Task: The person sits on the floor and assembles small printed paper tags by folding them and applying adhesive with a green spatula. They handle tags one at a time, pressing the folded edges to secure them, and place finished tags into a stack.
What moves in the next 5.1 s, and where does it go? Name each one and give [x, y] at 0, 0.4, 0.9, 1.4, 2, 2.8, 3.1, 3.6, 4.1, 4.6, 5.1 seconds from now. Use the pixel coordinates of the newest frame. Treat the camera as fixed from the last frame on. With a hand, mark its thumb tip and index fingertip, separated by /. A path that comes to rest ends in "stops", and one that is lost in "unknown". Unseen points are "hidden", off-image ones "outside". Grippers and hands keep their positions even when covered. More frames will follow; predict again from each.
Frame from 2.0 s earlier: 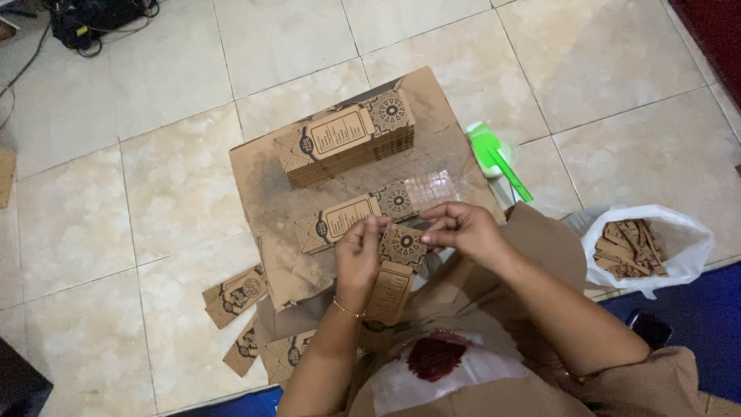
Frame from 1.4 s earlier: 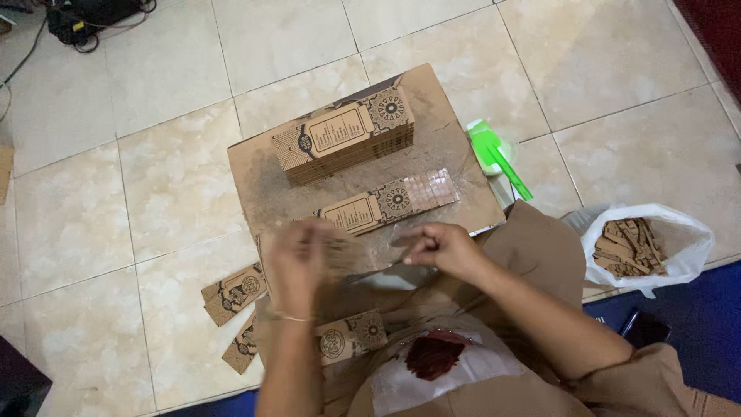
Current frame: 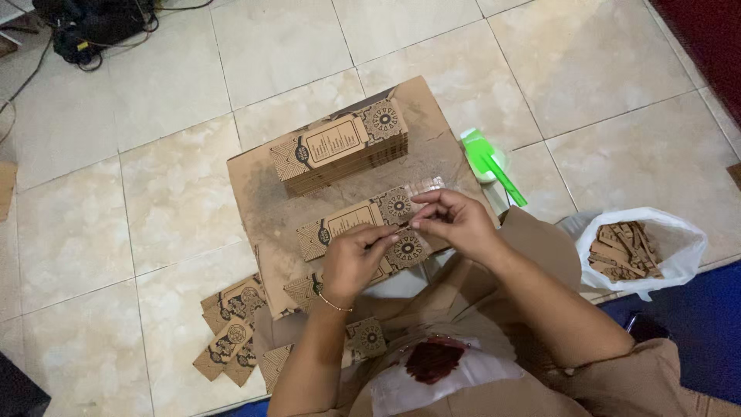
printed brown paper tag: [361, 266] [387, 283] [386, 286] [384, 286] [396, 293] [248, 351] stops
printed brown paper tag: [352, 221] [352, 221] [352, 221] [352, 221] [352, 221] [349, 231] [371, 243] [366, 273] [383, 289] [389, 290] [390, 289]
left hand: [396, 237]/[395, 229] [402, 243]/[402, 233] [401, 243]/[401, 237] [387, 231]/[389, 235] [396, 240]/[396, 239] [391, 212]/[379, 195] [386, 218]/[385, 205] [401, 245]/[402, 232] [401, 249]/[402, 241] [405, 243]/[404, 239] [393, 229]/[395, 236]
right hand: [418, 225]/[414, 200] [430, 222]/[422, 205] [412, 243]/[406, 219] [422, 250]/[411, 228] [419, 245]/[413, 225] [435, 253]/[427, 238] [441, 232]/[438, 217] [420, 228]/[413, 205] [437, 223]/[426, 206] [416, 244]/[413, 220] [428, 251]/[419, 230]

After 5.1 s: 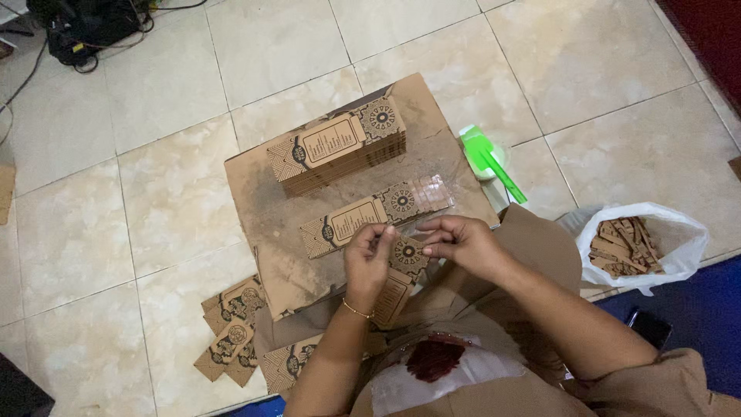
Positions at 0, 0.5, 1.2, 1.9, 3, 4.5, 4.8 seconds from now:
printed brown paper tag: [389, 290] [388, 291] [257, 310] hidden hidden hidden hidden
printed brown paper tag: [357, 219] [357, 219] [357, 219] [356, 227] [389, 282] [219, 336] [241, 345]
left hand: [392, 229]/[394, 236] [386, 230]/[388, 229] [371, 209]/[363, 193] [386, 203]/[376, 196] [396, 231]/[394, 235] [292, 227]/[278, 219] [398, 213]/[385, 184]
right hand: [427, 250]/[418, 229] [435, 243]/[422, 219] [425, 265]/[418, 247] [441, 238]/[437, 221] [418, 251]/[411, 229] [426, 275]/[419, 256] [427, 259]/[420, 244]

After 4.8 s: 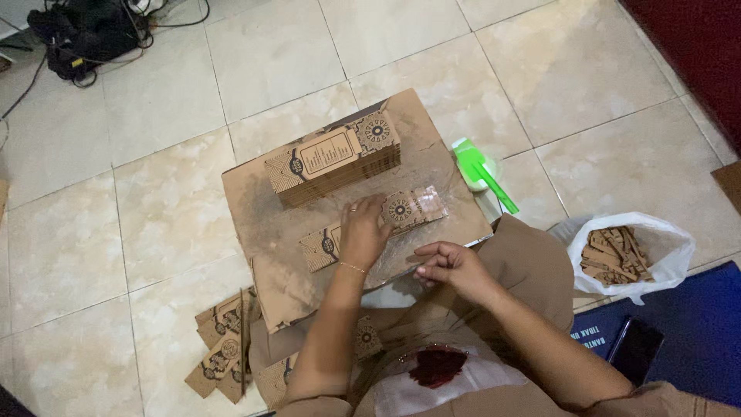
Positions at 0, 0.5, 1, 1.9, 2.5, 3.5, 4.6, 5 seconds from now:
printed brown paper tag: [357, 229] [379, 271] [388, 294] [383, 301] [256, 304] hidden hidden hidden
printed brown paper tag: [359, 342] [359, 342] [359, 342] [359, 342] [359, 342] [233, 355] [206, 335] [206, 335]
printed brown paper tag: hidden [367, 224] [367, 224] [367, 224] [367, 224] [367, 224] [377, 272] [380, 293]
left hand: [394, 224]/[382, 195] [393, 235]/[394, 227] [404, 248]/[403, 241] [384, 238]/[385, 235] [250, 266]/[244, 264] [242, 385]/[216, 360] [388, 247]/[387, 230] [382, 247]/[381, 238]
right hand: [424, 269]/[417, 254] [438, 236]/[429, 222] [416, 250]/[411, 226] [432, 248]/[420, 231] [423, 286]/[416, 265] [464, 232]/[455, 221] [427, 213]/[420, 196] [432, 224]/[420, 204]

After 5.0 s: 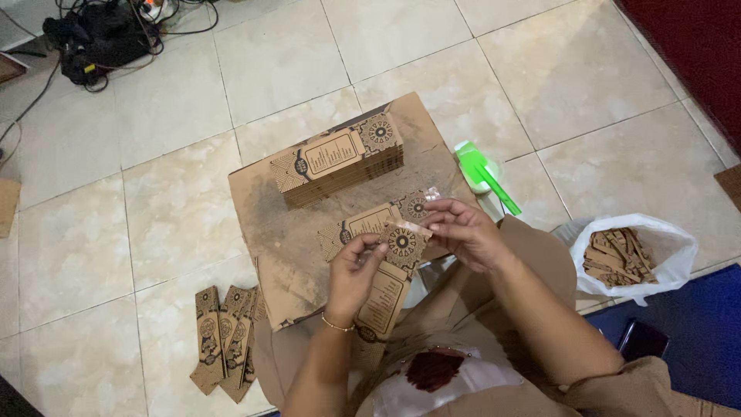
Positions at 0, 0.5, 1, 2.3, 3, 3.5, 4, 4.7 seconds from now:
printed brown paper tag: [383, 292] [387, 284] [377, 281] [370, 291] [383, 299] [383, 299] [389, 296] [401, 295]
left hand: [385, 247]/[384, 239] [393, 255]/[387, 236] [386, 253]/[376, 229] [396, 261]/[398, 246] [400, 270]/[398, 252] [398, 265]/[395, 257] [392, 243]/[393, 245] [395, 239]/[394, 240]
right hand: [434, 225]/[423, 205] [435, 228]/[429, 207] [432, 229]/[425, 213] [415, 243]/[409, 223] [430, 230]/[420, 220] [415, 259]/[407, 244] [420, 262]/[415, 250] [403, 245]/[398, 226]

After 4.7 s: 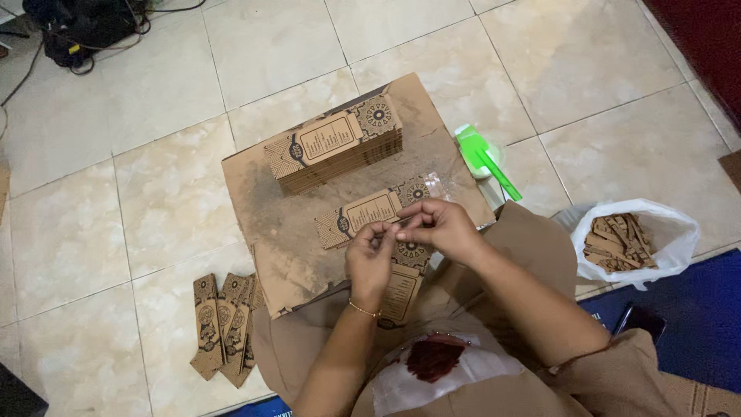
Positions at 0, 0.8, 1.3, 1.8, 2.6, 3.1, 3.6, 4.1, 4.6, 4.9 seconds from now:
printed brown paper tag: [401, 285] [399, 283] [224, 318] [238, 302] stops
printed brown paper tag: [370, 211] [370, 211] [370, 211] [380, 211] [389, 274] [378, 274] [381, 287] [391, 284] [391, 286] [398, 289]
left hand: [395, 228]/[394, 228] [383, 228]/[384, 226] [297, 223]/[278, 202] [409, 226]/[393, 178] [402, 238]/[401, 231] [401, 242]/[401, 226] [406, 250]/[408, 238] [410, 249]/[407, 235] [403, 246]/[401, 238] [404, 232]/[404, 234]
right hand: [402, 234]/[398, 215] [432, 222]/[421, 207] [426, 267]/[418, 253] [442, 244]/[436, 243] [424, 230]/[418, 214] [430, 216]/[421, 201] [430, 234]/[417, 205] [427, 222]/[419, 195] [421, 236]/[412, 220] [413, 237]/[410, 213]

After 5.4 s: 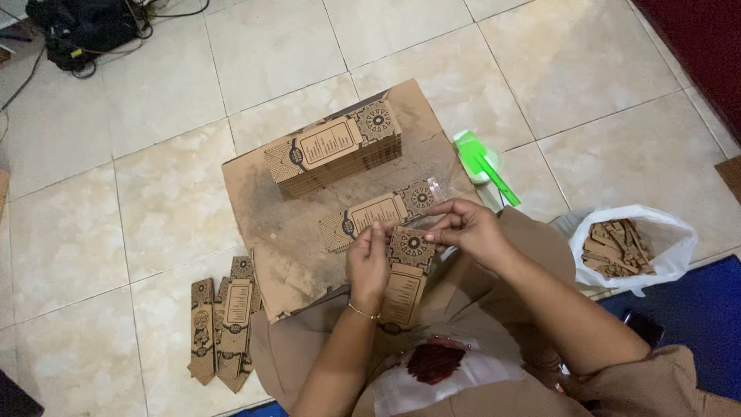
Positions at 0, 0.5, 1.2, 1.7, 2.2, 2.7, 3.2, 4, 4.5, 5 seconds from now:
printed brown paper tag: [402, 288] [408, 291] [403, 291] [403, 294] [224, 334] [231, 308] stops
printed brown paper tag: [374, 214] [374, 214] [374, 214] [374, 214] [374, 214] [378, 212] [390, 247] [387, 279] [392, 283] [400, 284]
left hand: [384, 226]/[394, 226] [396, 230]/[395, 227] [385, 236]/[385, 224] [393, 241]/[388, 232] [282, 228]/[273, 216] [418, 209]/[407, 181] [415, 227]/[414, 215] [413, 240]/[413, 232] [408, 243]/[407, 238] [406, 230]/[407, 232]
right hand: [433, 235]/[428, 215] [417, 234]/[411, 207] [430, 229]/[428, 206] [408, 231]/[401, 208] [426, 271]/[418, 247] [431, 255]/[426, 233] [448, 200]/[448, 182] [436, 222]/[428, 202] [431, 233]/[422, 221] [426, 244]/[420, 225]

